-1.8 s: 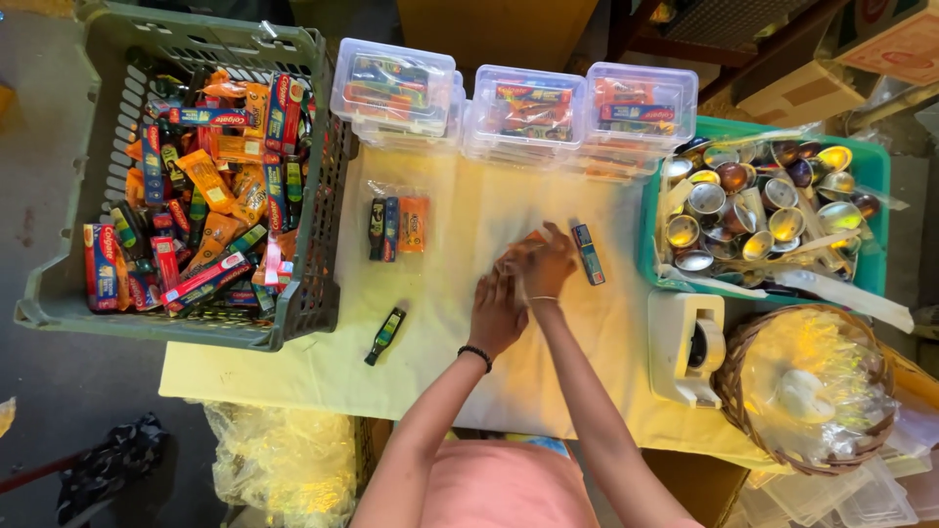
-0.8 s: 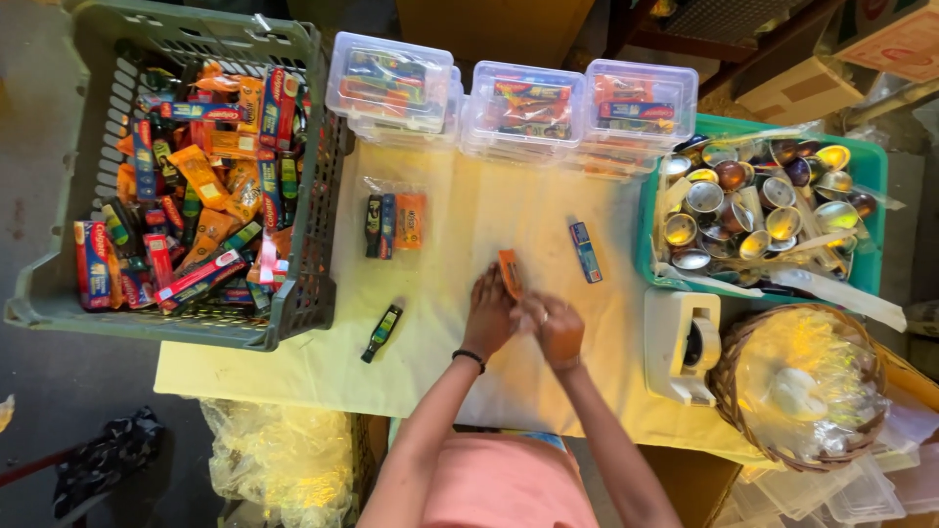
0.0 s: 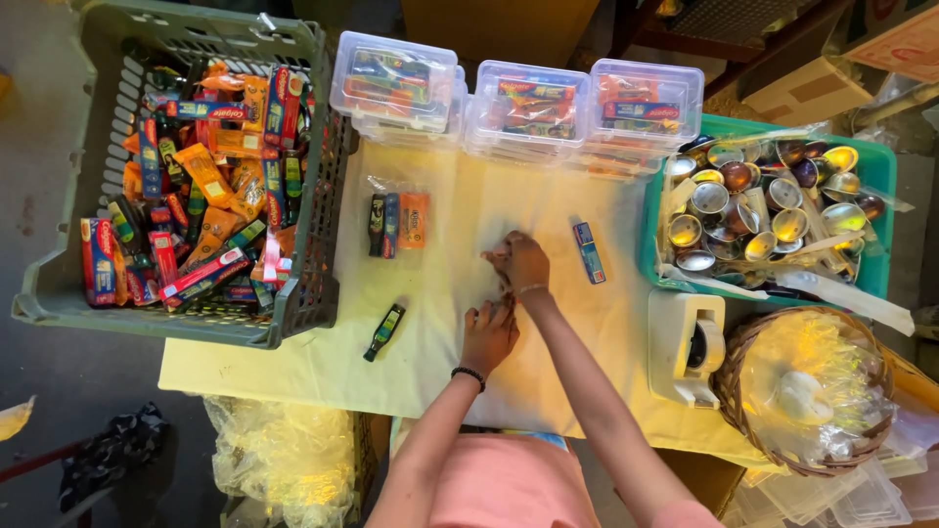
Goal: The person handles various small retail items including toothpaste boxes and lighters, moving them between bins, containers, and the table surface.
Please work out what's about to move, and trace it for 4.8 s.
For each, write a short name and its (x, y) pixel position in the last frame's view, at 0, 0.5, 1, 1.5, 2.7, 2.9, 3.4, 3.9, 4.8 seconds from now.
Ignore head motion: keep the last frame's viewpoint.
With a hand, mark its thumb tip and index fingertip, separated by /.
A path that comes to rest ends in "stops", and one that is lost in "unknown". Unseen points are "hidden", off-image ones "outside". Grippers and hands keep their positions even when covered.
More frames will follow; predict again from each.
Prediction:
small orange packet: (508, 282) (512, 277) (516, 272) (504, 276) (514, 334) (516, 344) (518, 319) (524, 289) (527, 299)
stained pinkish cloth rag: (499, 258) (533, 281) (544, 318) (523, 250) (512, 321) (515, 304) (523, 300) (543, 327) (534, 308)
left hand: (513, 321)/(510, 305) (511, 318)/(506, 294) (513, 319)/(510, 289) (511, 322)/(502, 291) (502, 370)/(505, 350) (501, 366)/(506, 344) (501, 361)/(505, 331) (505, 357)/(513, 326) (513, 356)/(519, 328)
right hand: (489, 252)/(507, 249) (525, 260)/(543, 269) (548, 296)/(556, 303) (512, 240)/(534, 243) (506, 318)/(522, 305) (501, 298)/(525, 302) (516, 278)/(533, 290) (537, 309)/(545, 311) (529, 291)/(543, 302)

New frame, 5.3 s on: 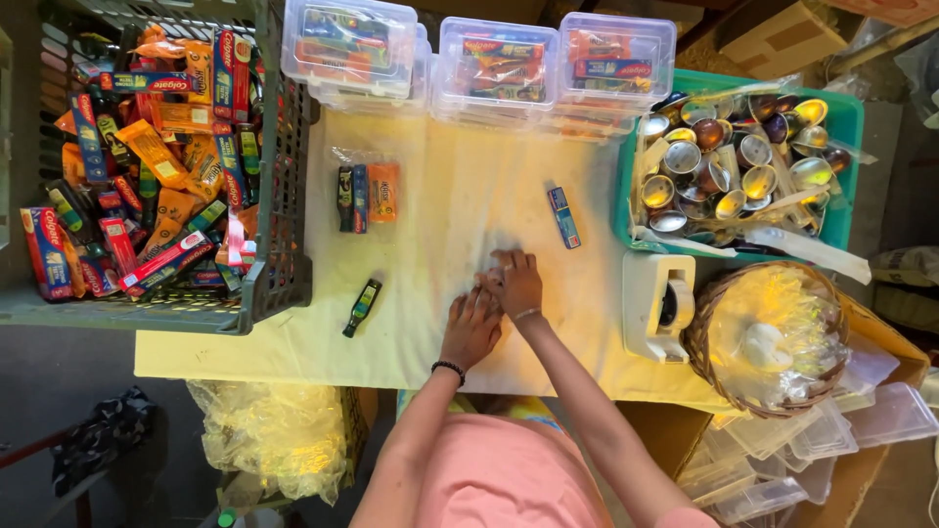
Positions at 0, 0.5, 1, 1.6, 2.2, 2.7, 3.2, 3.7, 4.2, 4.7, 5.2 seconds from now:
small orange packet: (505, 285) (507, 303) (521, 253) (518, 249) (517, 251) (518, 245) (519, 245) (519, 236) (501, 262) (486, 260) (494, 266)
stained pinkish cloth rag: (493, 274) (499, 259) (515, 290) (518, 265) (519, 271) (517, 271) (524, 251) (517, 254) (549, 263) (504, 269) (513, 298)
left hand: (495, 324)/(500, 304) (504, 321)/(506, 297) (498, 255)/(514, 233) (504, 260)/(511, 236) (502, 252)/(508, 234) (506, 253)/(513, 231) (506, 247)/(514, 227) (507, 241)/(514, 226) (492, 276)/(475, 246) (482, 253)/(465, 245) (478, 246)/(464, 247)
right hand: (481, 275)/(496, 257) (501, 239)/(513, 238) (504, 306)/(512, 279) (508, 265)/(511, 258) (515, 274)/(513, 264) (512, 282)/(510, 273) (517, 259)/(518, 254) (506, 264)/(509, 256) (543, 270)/(542, 259) (494, 275)/(503, 256) (502, 293)/(511, 291)

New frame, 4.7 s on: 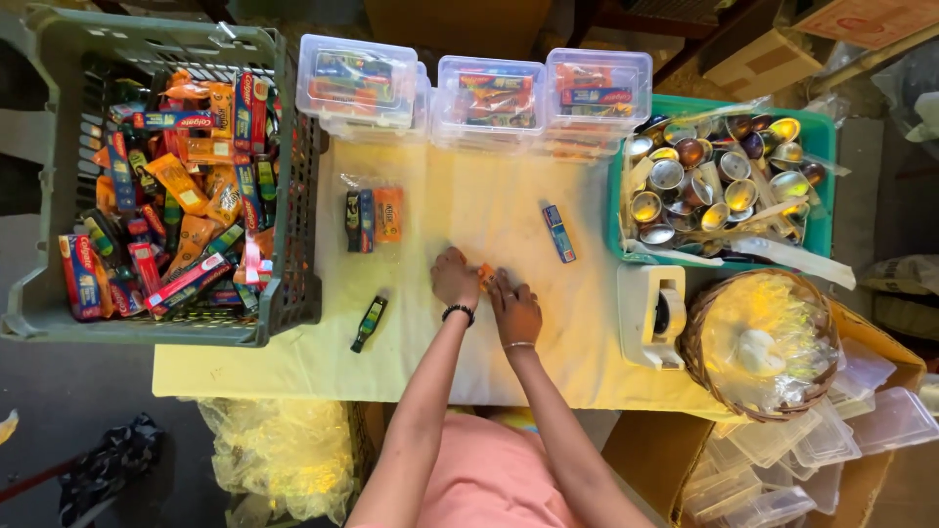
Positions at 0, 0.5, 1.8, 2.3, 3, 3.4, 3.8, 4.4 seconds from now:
small orange packet: (484, 274) (492, 280) (473, 281) (479, 284) (494, 276) (502, 272) (506, 268) (514, 266)
stained pinkish cloth rag: (502, 282) (511, 310) (471, 294) (463, 312) (473, 322) (479, 330) (478, 325) (531, 287)
left hand: (480, 268)/(463, 261) (477, 261)/(463, 263) (461, 257)/(462, 259) (470, 266)/(463, 258) (508, 252)/(507, 253) (480, 284)/(484, 275) (472, 307)/(488, 276) (480, 310)/(485, 293)
right hand: (492, 288)/(500, 270) (501, 305)/(510, 303) (463, 301)/(467, 291) (454, 328)/(453, 308) (462, 331)/(463, 317) (460, 337)/(468, 339) (458, 337)/(464, 331) (512, 300)/(509, 294)

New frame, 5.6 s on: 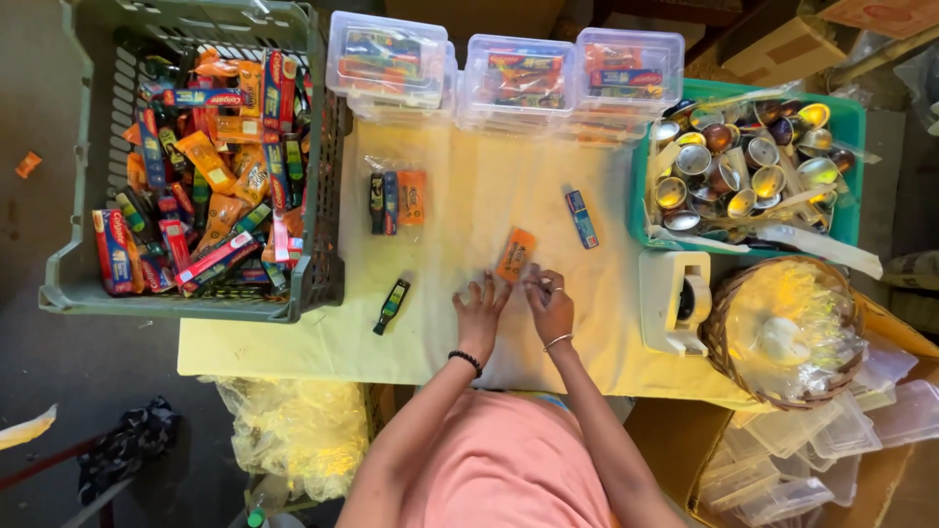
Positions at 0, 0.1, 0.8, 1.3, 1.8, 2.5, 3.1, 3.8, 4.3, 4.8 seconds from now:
small orange packet: (515, 255) (518, 259) (514, 264) (514, 259) (514, 262) (504, 268) (510, 262) (503, 271) (505, 271) (510, 255)
stained pinkish cloth rag: (534, 280) (545, 276) (526, 252) (529, 251) (530, 282) (513, 250) (537, 283) (510, 250) (512, 247) (499, 262)
right hand: (528, 285)/(537, 272) (534, 279)/(541, 270) (520, 266)/(519, 254) (525, 244)/(526, 242) (521, 290)/(526, 269) (511, 248)/(516, 241) (526, 284)/(534, 273) (510, 261)/(509, 240) (512, 260)/(511, 241) (497, 272)/(495, 268)

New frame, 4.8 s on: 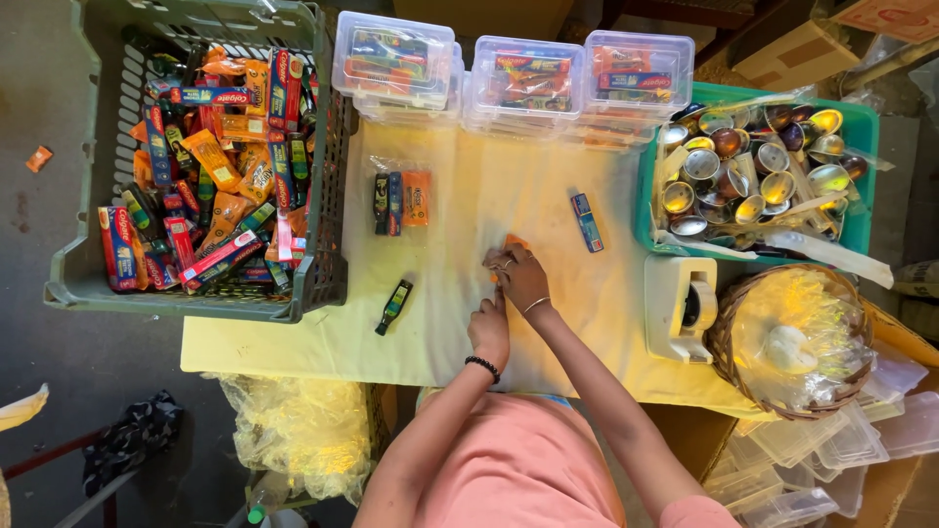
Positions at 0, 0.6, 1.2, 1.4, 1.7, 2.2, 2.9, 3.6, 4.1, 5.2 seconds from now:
small orange packet: (509, 254) (507, 257) (506, 259) (501, 269) (503, 272) (508, 270) (507, 279) (513, 249) (511, 262) (502, 232)
stained pinkish cloth rag: (497, 261) (497, 262) (497, 262) (503, 247) (509, 240) (538, 273) (526, 260) (513, 262) (518, 245) (551, 242)
left hand: (487, 322)/(497, 284) (488, 321)/(495, 284) (489, 319)/(496, 285) (488, 320)/(496, 283) (487, 317)/(494, 284) (486, 319)/(492, 291) (492, 320)/(495, 294) (493, 319)/(512, 272) (491, 316)/(509, 268) (495, 301)/(494, 250)
right hand: (496, 271)/(493, 267) (496, 271)/(492, 267) (496, 272)/(493, 266) (500, 259)/(499, 254) (504, 249)/(504, 232) (528, 278)/(523, 265) (518, 262)/(521, 255) (518, 261)/(511, 252) (518, 242)/(521, 232) (492, 222)/(494, 194)

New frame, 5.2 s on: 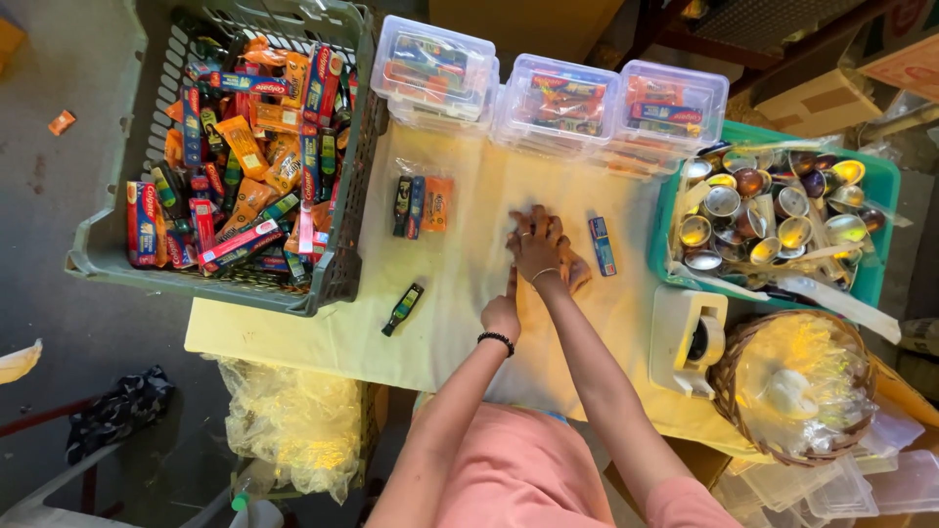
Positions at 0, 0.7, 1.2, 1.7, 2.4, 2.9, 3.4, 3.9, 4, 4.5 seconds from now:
small orange packet: (521, 249) (485, 291) (457, 324) (448, 337) (431, 338) (431, 338) (431, 338) (431, 338) (431, 338) hidden
stained pinkish cloth rag: (566, 264) (501, 300) (499, 321) (536, 315) (526, 347) (531, 350) (529, 359) (505, 310) (490, 302) (488, 318)
left hand: (502, 315)/(507, 264) (494, 308)/(495, 287) (471, 327)/(471, 308) (447, 336)/(448, 323) (491, 302)/(496, 312) (493, 324)/(488, 294) (514, 367)/(531, 327) (472, 333)/(486, 323) (474, 320)/(480, 314) (462, 319)/(464, 300)
right hand: (510, 238)/(515, 210) (514, 270)/(505, 264) (511, 332)/(518, 315) (556, 345)/(571, 336) (540, 354)/(543, 343) (555, 351)/(559, 346) (548, 361)/(547, 353) (525, 320)/(524, 312) (504, 331)/(504, 320) (508, 319)/(507, 309)

